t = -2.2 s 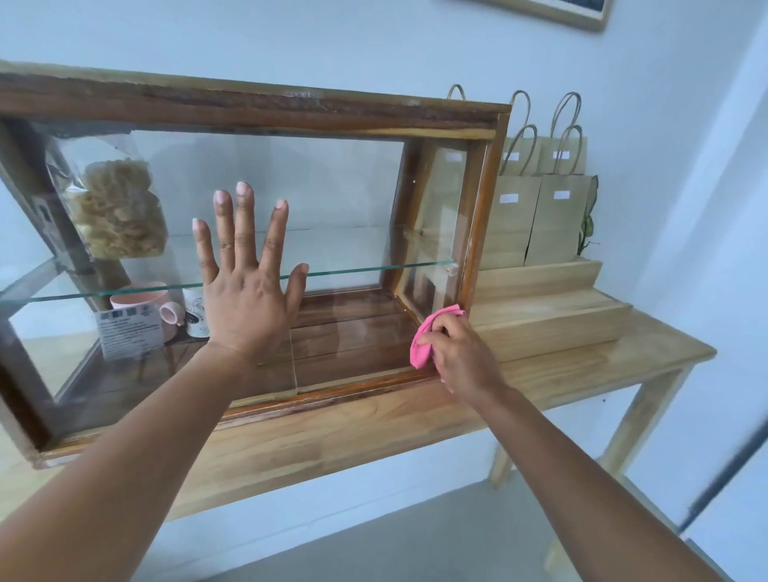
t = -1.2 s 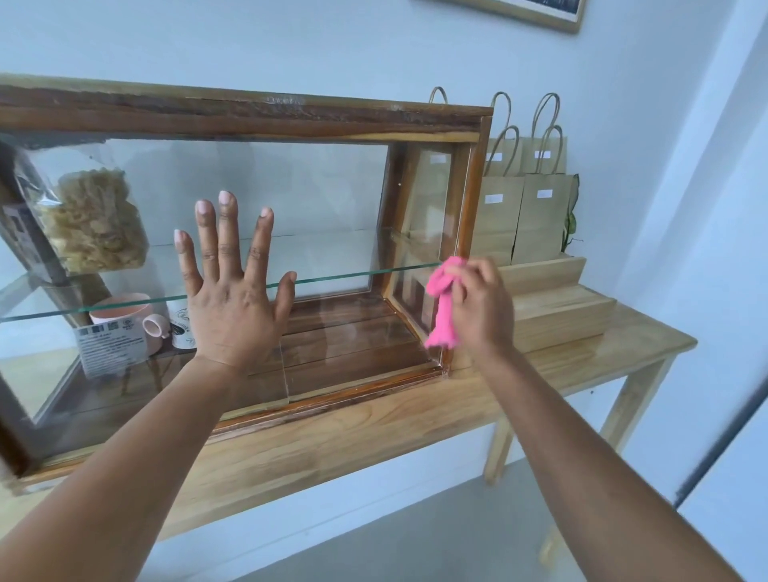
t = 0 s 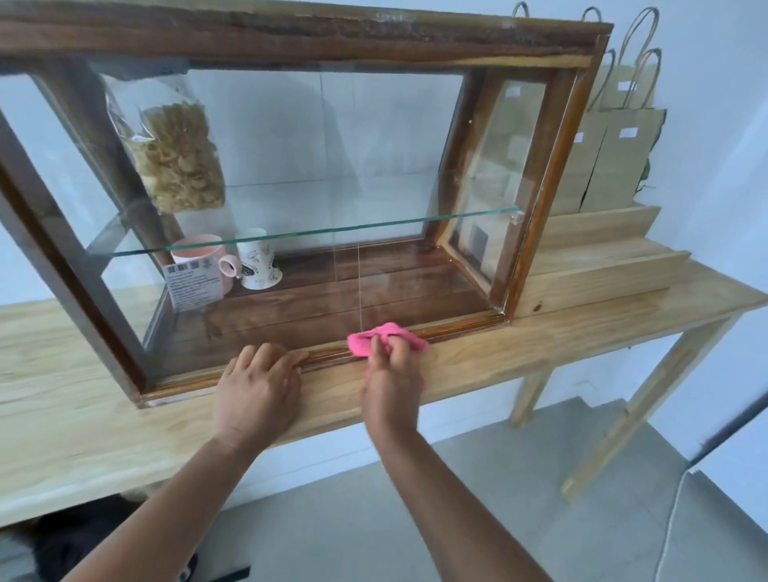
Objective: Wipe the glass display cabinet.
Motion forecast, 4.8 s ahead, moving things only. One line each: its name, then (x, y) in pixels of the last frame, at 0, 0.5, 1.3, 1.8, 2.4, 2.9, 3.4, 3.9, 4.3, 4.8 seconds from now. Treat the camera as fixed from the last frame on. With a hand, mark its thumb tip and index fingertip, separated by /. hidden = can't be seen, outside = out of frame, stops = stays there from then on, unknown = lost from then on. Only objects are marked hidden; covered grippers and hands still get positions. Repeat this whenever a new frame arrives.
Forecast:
pink cleaning cloth: (385, 340) (443, 330) (286, 367) (270, 372) (88, 334) (59, 256) outside (137, 384) (98, 327) (162, 405)
left hand: (291, 366)/(297, 355) (279, 398)/(289, 370) (115, 412)/(139, 359) (117, 415)/(137, 382) (57, 410)/(67, 375) (43, 411)/(51, 384) (38, 412)/(49, 384) (38, 412)/(49, 385) (38, 412)/(49, 385) (105, 404)/(115, 373)
right hand: (364, 356)/(362, 345) (429, 332)/(427, 330) (266, 377)/(266, 364) (271, 399)/(279, 361) (111, 334)/(102, 294) (56, 310)/(30, 256) outside (123, 433)/(113, 393) (125, 364)/(73, 333) (156, 433)/(134, 421)

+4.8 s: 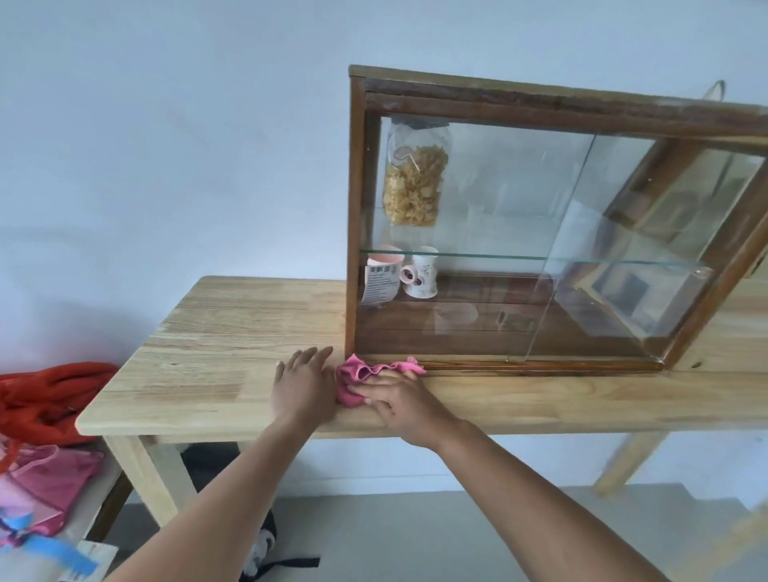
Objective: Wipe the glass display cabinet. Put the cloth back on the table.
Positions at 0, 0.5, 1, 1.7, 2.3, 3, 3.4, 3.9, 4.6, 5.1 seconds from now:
pink cleaning cloth: (372, 376) (499, 375) (493, 375) (552, 389) (574, 393) (445, 392) (535, 393) (337, 391) (207, 380) (155, 379)
left hand: (326, 365)/(327, 343) (358, 361)/(336, 328) (372, 365)/(339, 318) (461, 394)/(449, 379) (462, 395)/(450, 378) (310, 384)/(310, 373) (241, 382)/(229, 365) (235, 384)/(237, 364) (146, 358)/(209, 374) (103, 343)/(119, 321)
right hand: (368, 397)/(349, 384) (499, 392)/(480, 378) (493, 397)/(470, 381) (537, 417)/(515, 389) (559, 409)/(551, 386) (419, 411)/(427, 385) (514, 398)/(525, 385) (301, 406)/(332, 377) (219, 340)/(217, 362) (169, 323)/(182, 348)

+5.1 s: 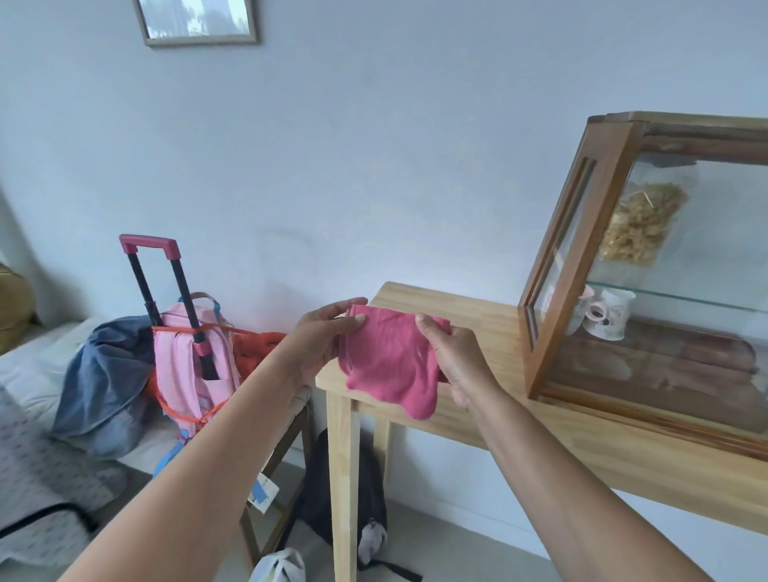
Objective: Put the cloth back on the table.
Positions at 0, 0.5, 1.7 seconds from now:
pink cleaning cloth: (391, 358) (372, 375) (385, 365)
left hand: (364, 321)/(369, 306) (352, 331)/(359, 322) (375, 355)/(374, 333)
right hand: (413, 315)/(411, 337) (411, 354)/(414, 358) (395, 363)/(413, 340)

